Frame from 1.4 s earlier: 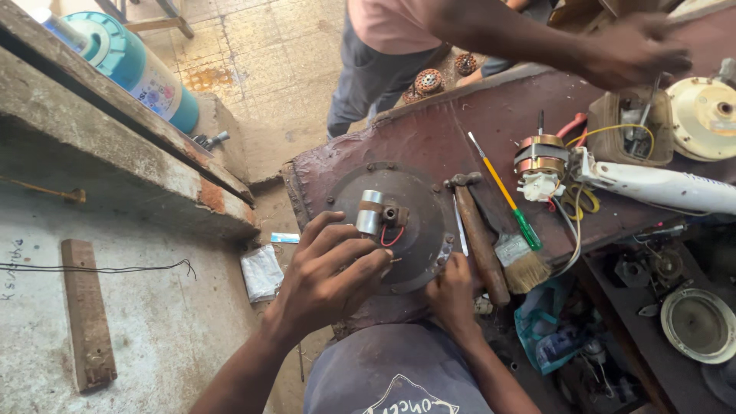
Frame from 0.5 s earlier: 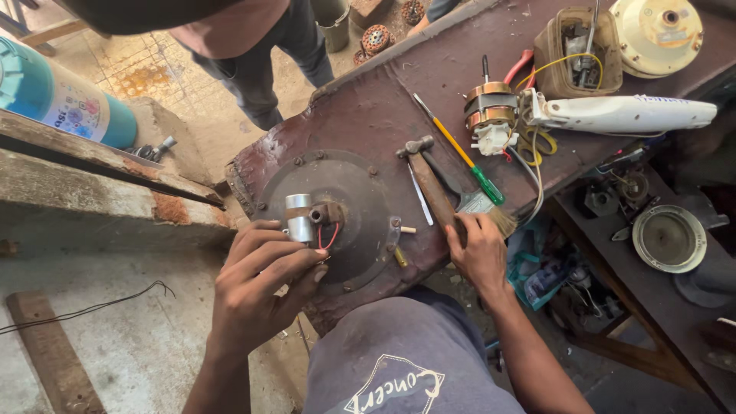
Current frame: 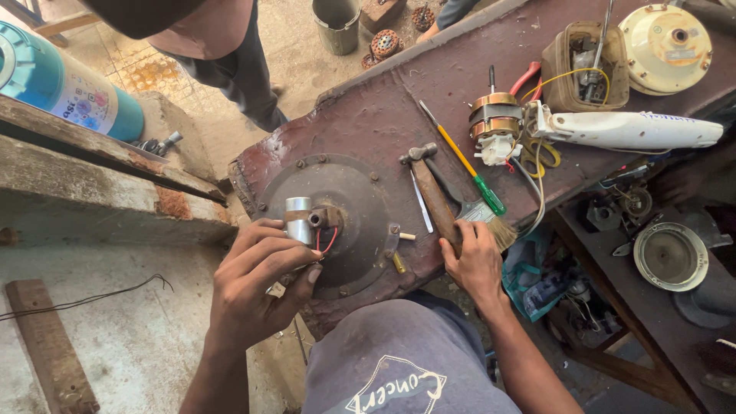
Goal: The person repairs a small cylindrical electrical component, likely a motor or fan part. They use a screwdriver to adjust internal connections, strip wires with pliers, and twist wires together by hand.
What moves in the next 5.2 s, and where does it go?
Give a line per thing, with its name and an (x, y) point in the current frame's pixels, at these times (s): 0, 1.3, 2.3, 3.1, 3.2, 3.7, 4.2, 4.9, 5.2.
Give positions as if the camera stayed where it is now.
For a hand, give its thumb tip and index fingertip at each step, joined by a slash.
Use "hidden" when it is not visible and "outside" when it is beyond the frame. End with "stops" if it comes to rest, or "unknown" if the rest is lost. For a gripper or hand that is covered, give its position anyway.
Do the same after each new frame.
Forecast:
ceiling fan motor with capacitor and wires: (325, 224) (326, 224) (324, 225) (326, 211) (327, 213) (329, 217) (322, 232) (320, 240) (316, 238)
yellow-handled scissors: (538, 152) (538, 152) (538, 152) (538, 152) (538, 152) (538, 152) (538, 152) (543, 169) (550, 170)
right hand: (443, 242)/(457, 222) (441, 239)/(457, 219) (441, 237)/(458, 218) (450, 221)/(464, 212) (458, 221)/(467, 214) (552, 160)/(559, 151) (534, 166)/(550, 156) (541, 181)/(552, 165) (555, 186)/(563, 183)

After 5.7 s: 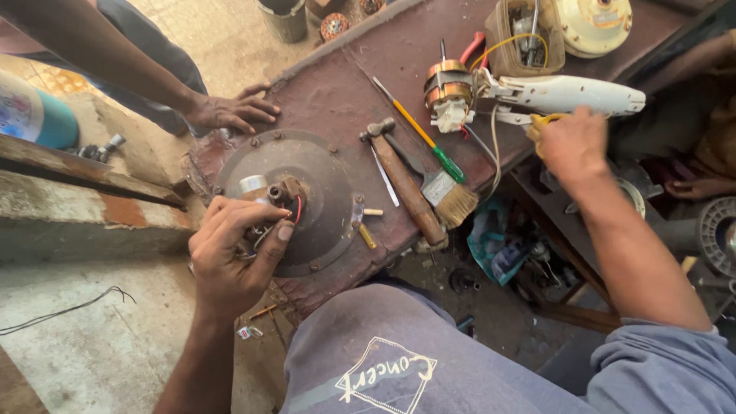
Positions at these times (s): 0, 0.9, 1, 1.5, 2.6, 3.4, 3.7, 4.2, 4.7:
ceiling fan motor with capacitor and wires: (287, 201) (267, 201) (265, 200) (270, 200) (261, 211) (270, 213) (270, 212) (260, 213) (271, 207)
yellow-handled scissors: (534, 124) (315, 250) (312, 249) (326, 254) (414, 123) (404, 126) stops
left hand: (288, 224)/(280, 212) (307, 255)/(295, 229) (308, 255)/(295, 228) (318, 258)/(302, 235) (269, 240)/(262, 239) (280, 259)/(272, 254) (266, 256)/(264, 258) (278, 254)/(269, 247) (286, 234)/(269, 223)
right hand: (549, 146)/(556, 143) (351, 294)/(370, 238) (349, 294)/(370, 238) (359, 317)/(392, 259) (418, 141)/(428, 119) (292, 261)/(285, 256) (303, 247)/(304, 241) (292, 242)/(294, 229) (360, 147)/(363, 152)

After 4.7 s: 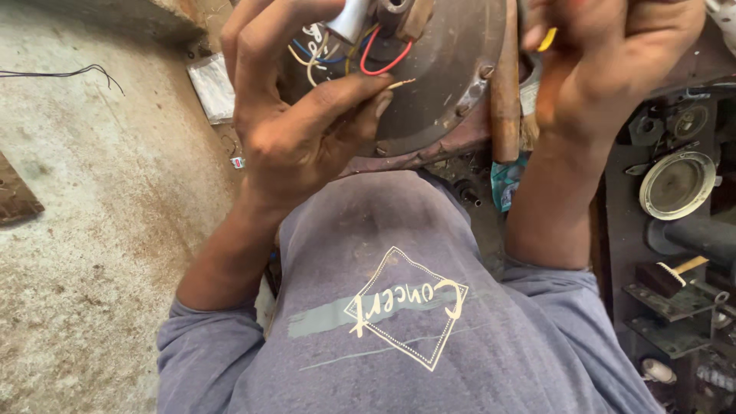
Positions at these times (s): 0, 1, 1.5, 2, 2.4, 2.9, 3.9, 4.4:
ceiling fan motor with capacitor and wires: (391, 44) (381, 42) (389, 32) (391, 43) (392, 38) (399, 45) (397, 51) (395, 72)
small screwdriver with amber handle: hidden hidden hidden (481, 130) (498, 133) (473, 118) (477, 124) (472, 140)
left hand: (391, 97)/(379, 70) (376, 73)/(363, 60) (382, 84)/(373, 63) (387, 90)/(382, 67) (393, 88)/(387, 62) (392, 92)/(389, 67) (387, 99)/(383, 71) (391, 112)/(385, 88)
right hand: (553, 6)/(551, 16) (411, 124)/(415, 115) (416, 126)/(424, 105) (497, 131)/(490, 102) (500, 145)/(512, 114) (472, 130)/(486, 97) (477, 138)/(499, 110) (472, 148)/(487, 132)

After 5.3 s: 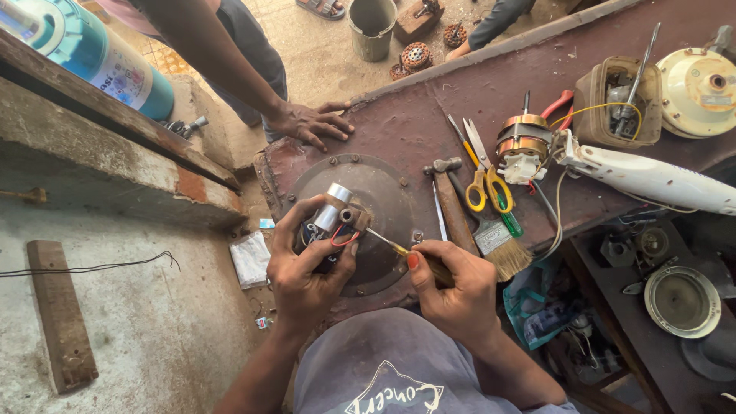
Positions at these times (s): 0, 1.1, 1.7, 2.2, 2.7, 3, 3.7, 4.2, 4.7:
ceiling fan motor with capacitor and wires: (350, 223) (348, 223) (346, 224) (348, 224) (346, 223) (345, 217) (347, 208) stops
small screwdriver with amber handle: (407, 253) (405, 251) (404, 252) (406, 252) (404, 251) (402, 242) stops
left hand: (355, 248)/(347, 236) (354, 246)/(346, 234) (350, 246)/(344, 233) (353, 246)/(345, 234) (352, 245)/(344, 233) (352, 240)/(344, 228) (353, 232)/(345, 220) stops
right hand: (411, 254)/(417, 248) (404, 262)/(415, 244) (402, 262)/(411, 242) (408, 259)/(416, 242) (407, 260)/(413, 242) (407, 256)/(415, 243) (406, 249)/(415, 234) stops

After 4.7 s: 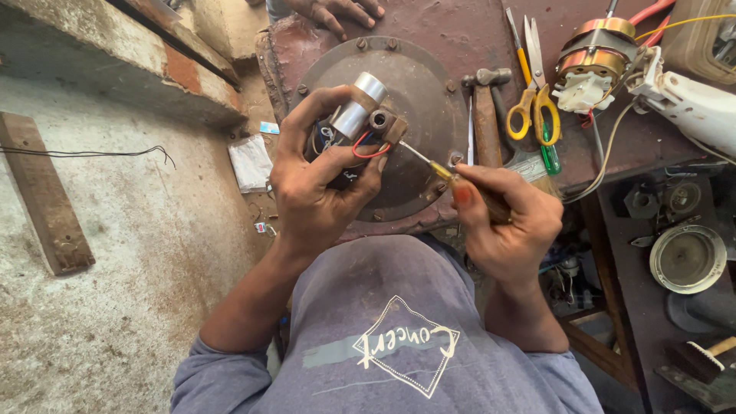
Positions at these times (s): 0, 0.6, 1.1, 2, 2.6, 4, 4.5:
left hand: (380, 160)/(376, 143) (382, 156)/(375, 141) (384, 152)/(378, 136) (391, 154)/(386, 141) (391, 159)/(384, 144) (398, 162)/(388, 147) (396, 166)/(389, 149)
right hand: (452, 186)/(464, 167) (446, 186)/(465, 170) (455, 189)/(465, 168) (443, 175)/(460, 154) (435, 182)/(450, 153) (447, 186)/(451, 157) (450, 194)/(453, 161)

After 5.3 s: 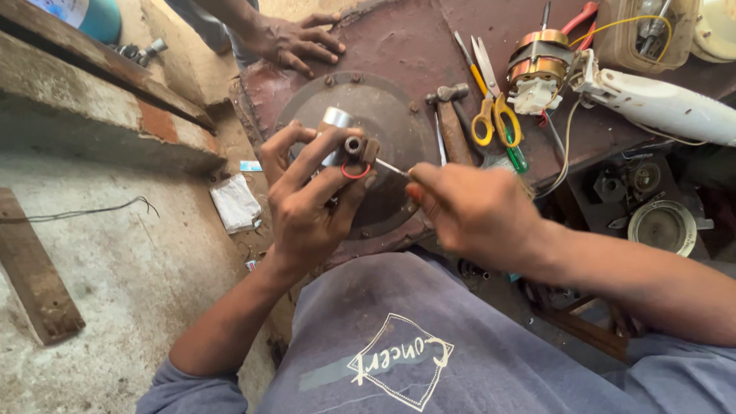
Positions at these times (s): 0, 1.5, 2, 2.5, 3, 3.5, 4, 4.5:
small screwdriver with amber handle: (412, 177) (390, 234) (402, 247) (376, 252) (410, 236) (415, 210) (414, 222) (420, 196)
left hand: (370, 179)/(364, 168) (322, 194)/(304, 182) (342, 211)/(302, 208) (347, 204)/(295, 179) (365, 218)/(344, 172) (365, 206)/(339, 187) (365, 205)/(366, 189) (355, 208)/(367, 190)
right hand: (414, 195)/(413, 171) (372, 199)/(371, 186) (362, 214)/(358, 201) (370, 221)/(347, 202) (380, 208)/(379, 194) (378, 209)/(382, 198) (376, 200)/(381, 188) (382, 203)/(387, 196)

